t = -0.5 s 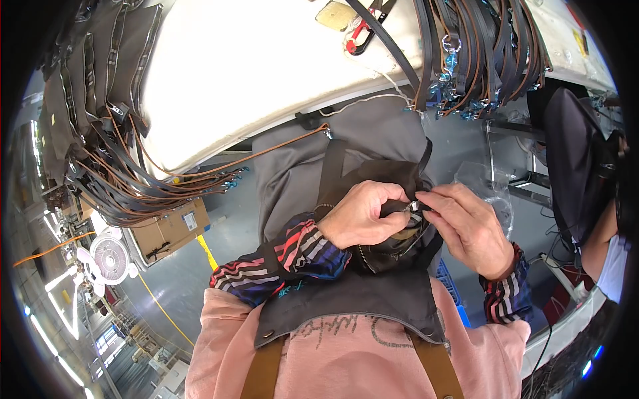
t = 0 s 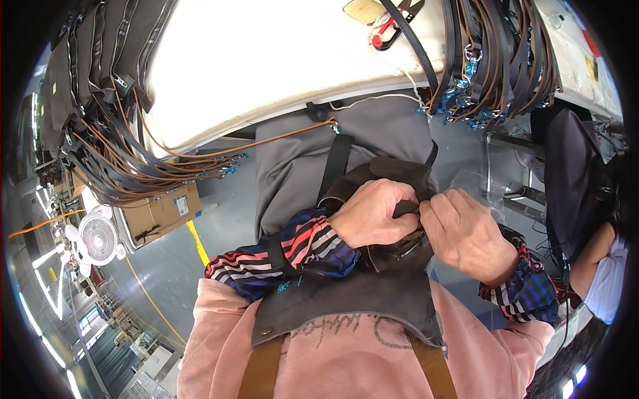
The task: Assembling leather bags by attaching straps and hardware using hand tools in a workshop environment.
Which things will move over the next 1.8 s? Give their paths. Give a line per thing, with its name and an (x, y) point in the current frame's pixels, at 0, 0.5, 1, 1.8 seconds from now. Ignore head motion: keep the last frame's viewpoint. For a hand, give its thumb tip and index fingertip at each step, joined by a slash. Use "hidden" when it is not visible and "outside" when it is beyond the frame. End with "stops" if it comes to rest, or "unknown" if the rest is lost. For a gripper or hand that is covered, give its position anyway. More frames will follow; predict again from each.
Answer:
left hand: (409, 220)/(412, 210) (408, 210)/(408, 208) (406, 211)/(408, 208) (398, 209)/(398, 207)
right hand: (436, 226)/(434, 213) (443, 228)/(444, 220) (431, 223)/(424, 202) (579, 104)/(571, 104)

